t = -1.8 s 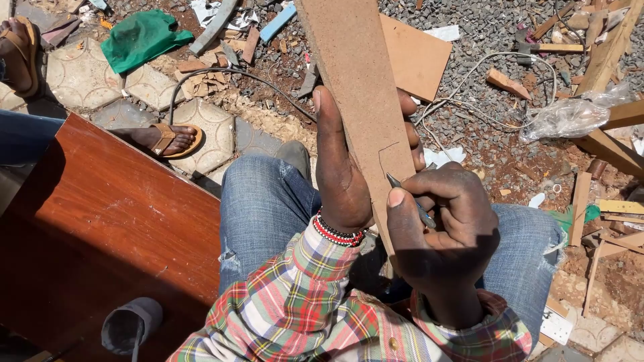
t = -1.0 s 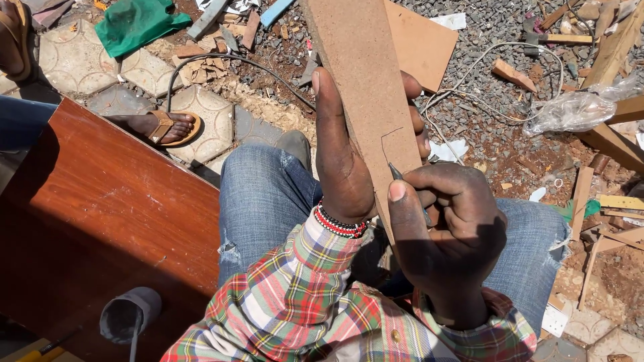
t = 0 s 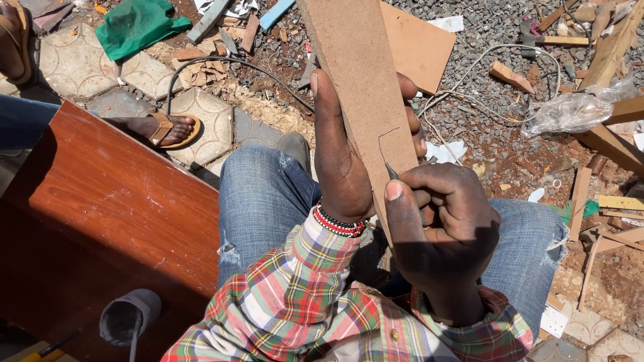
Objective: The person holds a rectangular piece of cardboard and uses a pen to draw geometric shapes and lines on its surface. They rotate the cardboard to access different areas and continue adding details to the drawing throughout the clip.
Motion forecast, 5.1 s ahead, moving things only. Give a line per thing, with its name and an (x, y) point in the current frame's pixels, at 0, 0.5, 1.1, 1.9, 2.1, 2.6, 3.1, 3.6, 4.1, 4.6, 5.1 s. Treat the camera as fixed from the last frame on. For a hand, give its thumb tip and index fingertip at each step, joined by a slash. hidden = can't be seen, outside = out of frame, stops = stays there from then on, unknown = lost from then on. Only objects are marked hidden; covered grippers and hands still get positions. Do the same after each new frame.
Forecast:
long brown cardboard strip: (365, 90) (364, 90) (365, 88) (360, 87) (360, 86) (360, 85) (367, 91) (375, 97) (377, 96) stops
blue and grey pen: (409, 191) (409, 191) (407, 192) (410, 191) (414, 189) (420, 187) (432, 185) (415, 192) stops
left hand: (313, 82)/(411, 90) (313, 83)/(411, 91) (316, 85)/(413, 94) (313, 85)/(410, 93) (313, 85)/(410, 95) (314, 85)/(412, 96) (317, 79)/(418, 97) (320, 78)/(423, 99) stops
right hand: (401, 184)/(408, 182) (401, 185)/(408, 185) (401, 186)/(405, 188) (403, 186)/(409, 186) (406, 182)/(412, 184) (411, 180)/(416, 180) (426, 174)/(435, 171) (406, 182)/(414, 177) stops

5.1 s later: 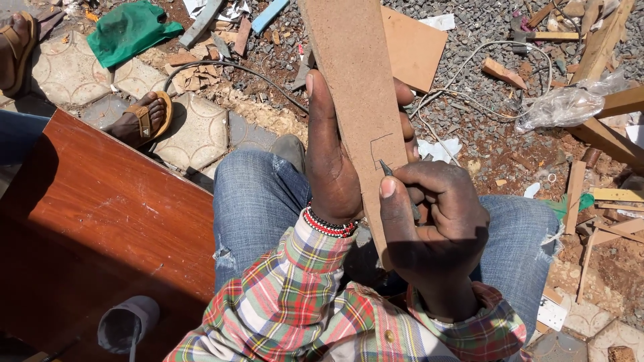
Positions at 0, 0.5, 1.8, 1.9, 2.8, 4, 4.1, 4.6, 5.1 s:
long brown cardboard strip: (362, 94) (358, 94) (361, 90) (360, 89) (325, 91) stops
blue and grey pen: (404, 191) (412, 185) (415, 182) (414, 181) (385, 210) (393, 204) (394, 204) (387, 205) (378, 211)
left hand: (308, 83)/(409, 101) (308, 83)/(407, 99) (309, 78)/(408, 97) (308, 76)/(407, 96) (262, 67)/(366, 76) stops
right hand: (394, 182)/(401, 176) (404, 177)/(410, 173) (410, 174)/(415, 170) (410, 174)/(414, 170) (376, 203)/(383, 199) (385, 197)/(391, 191) (387, 195)/(393, 191) (376, 197)/(381, 193) (366, 203)/(368, 201)

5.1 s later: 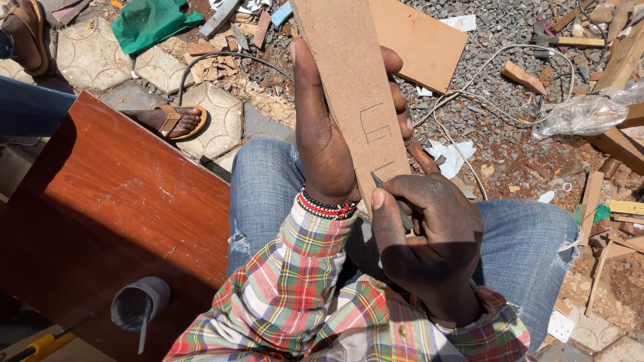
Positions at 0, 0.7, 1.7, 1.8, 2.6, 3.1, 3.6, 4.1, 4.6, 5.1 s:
long brown cardboard strip: (355, 78) (400, 103) (420, 113) (419, 113) (387, 101) (407, 106) (420, 114) (387, 99) (426, 116) (387, 100)
blue and grey pen: (396, 202) (454, 167) (464, 163) (465, 162) (439, 174) (452, 168) (464, 164) (440, 176) (465, 165) (438, 176)
left hand: (294, 53)/(398, 67) (359, 48)/(445, 99) (381, 57)/(460, 115) (383, 57)/(460, 113) (342, 53)/(422, 80) (368, 57)/(446, 98) (381, 61)/(461, 113) (344, 50)/(423, 79) (392, 62)/(466, 119) (340, 52)/(422, 72)
right hand: (385, 193)/(387, 191) (438, 167)/(446, 156) (446, 160)/(454, 155) (446, 158)/(453, 155) (421, 173)/(426, 172) (435, 164)/(441, 163) (446, 162)/(455, 160) (421, 173)/(427, 172) (447, 162)/(458, 159) (419, 171)/(424, 174)

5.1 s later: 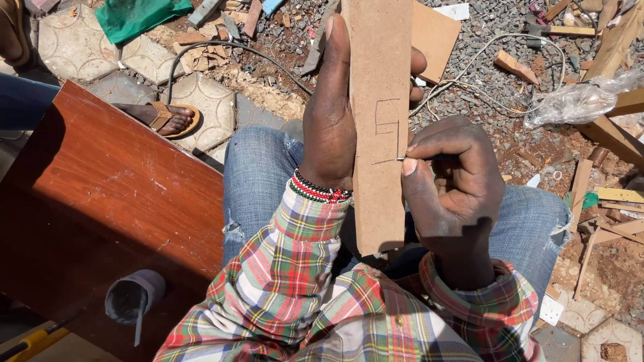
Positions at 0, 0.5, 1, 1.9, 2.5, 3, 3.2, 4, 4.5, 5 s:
long brown cardboard strip: (380, 80) (377, 77) (334, 58) (334, 57) (335, 59) (335, 59) (334, 58) (334, 56) (378, 69) (326, 26)
blue and grey pen: (432, 158) (431, 157) (435, 158) (422, 165) (424, 165) (426, 165) (422, 167) (417, 169) (451, 156) (436, 168)
left hand: (332, 30)/(415, 52) (331, 31)/(417, 62) (275, 52)/(342, 6) (273, 55)/(354, 38) (273, 57)/(361, 42) (275, 58)/(344, 22) (275, 55)/(355, 35) (276, 54)/(363, 39) (329, 29)/(430, 55) (306, 42)/(348, 17)
right hand: (413, 153)/(418, 156) (411, 155)/(416, 156) (417, 150)/(432, 147) (408, 152)/(417, 155) (413, 151)/(420, 152) (412, 150)/(421, 153) (410, 153)/(418, 156) (403, 153)/(412, 160) (435, 147)/(457, 138) (423, 171)/(421, 158)

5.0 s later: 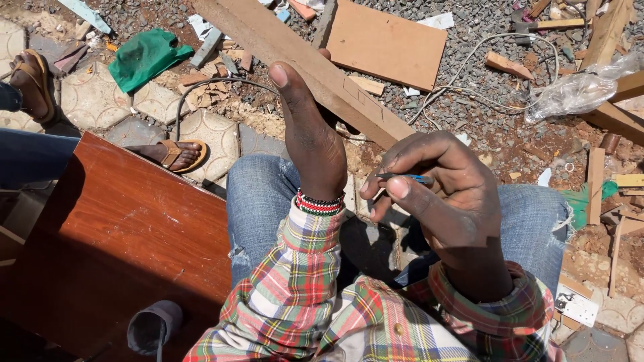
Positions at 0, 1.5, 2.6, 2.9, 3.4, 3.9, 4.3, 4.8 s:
long brown cardboard strip: (297, 62) (408, 102) (431, 119) (434, 120) (425, 117) (419, 114) (408, 112) (381, 103)
blue and grey pen: (406, 178) (456, 146) (476, 137) (475, 139) (465, 144) (460, 146) (446, 152) (423, 165)
left hand: (276, 80)/(319, 50) (390, 80)/(395, 104) (422, 94)/(427, 111) (425, 95)/(439, 102) (414, 90)/(413, 116) (408, 87)/(419, 102) (395, 84)/(407, 100) (362, 76)/(376, 85)
right hand: (395, 182)/(393, 170) (435, 146)/(440, 135) (454, 136)/(467, 123) (452, 137)/(466, 126) (441, 142)/(453, 135) (436, 144)/(450, 137) (423, 150)/(435, 142) (398, 165)/(410, 159)

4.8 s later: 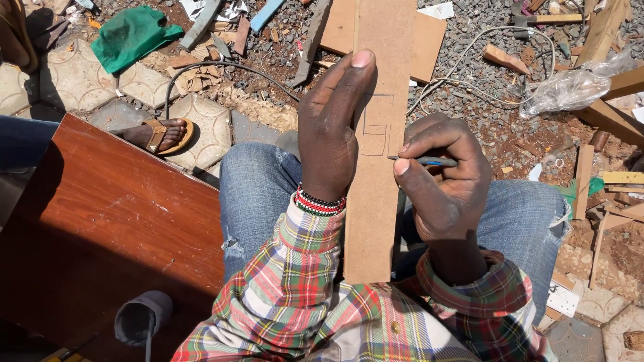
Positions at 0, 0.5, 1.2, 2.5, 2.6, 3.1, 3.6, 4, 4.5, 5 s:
long brown cardboard strip: (383, 95) (393, 97) (390, 96) (329, 91) (324, 92) (316, 95) (319, 97) (284, 89) (315, 94) (301, 93)
blue and grey pen: (425, 161) (429, 158) (428, 159) (382, 179) (380, 180) (374, 189) (373, 188) (359, 206) (369, 189) (364, 199)
left hand: (365, 65)/(379, 75) (379, 68)/(395, 78) (374, 70)/(388, 69) (296, 37)/(362, 49) (287, 37)/(347, 41) (280, 39)/(323, 29) (279, 35)/(339, 38) (225, 38)/(297, 27) (277, 31)/(334, 45) (261, 37)/(317, 38)
right hand: (399, 160)/(412, 154) (405, 157)/(418, 153) (403, 158)/(414, 154) (361, 182)/(369, 175) (359, 183)/(367, 176) (353, 196)/(362, 187) (350, 192)/(361, 185) (337, 212)/(347, 207) (349, 194)/(359, 186) (340, 206)/(352, 199)

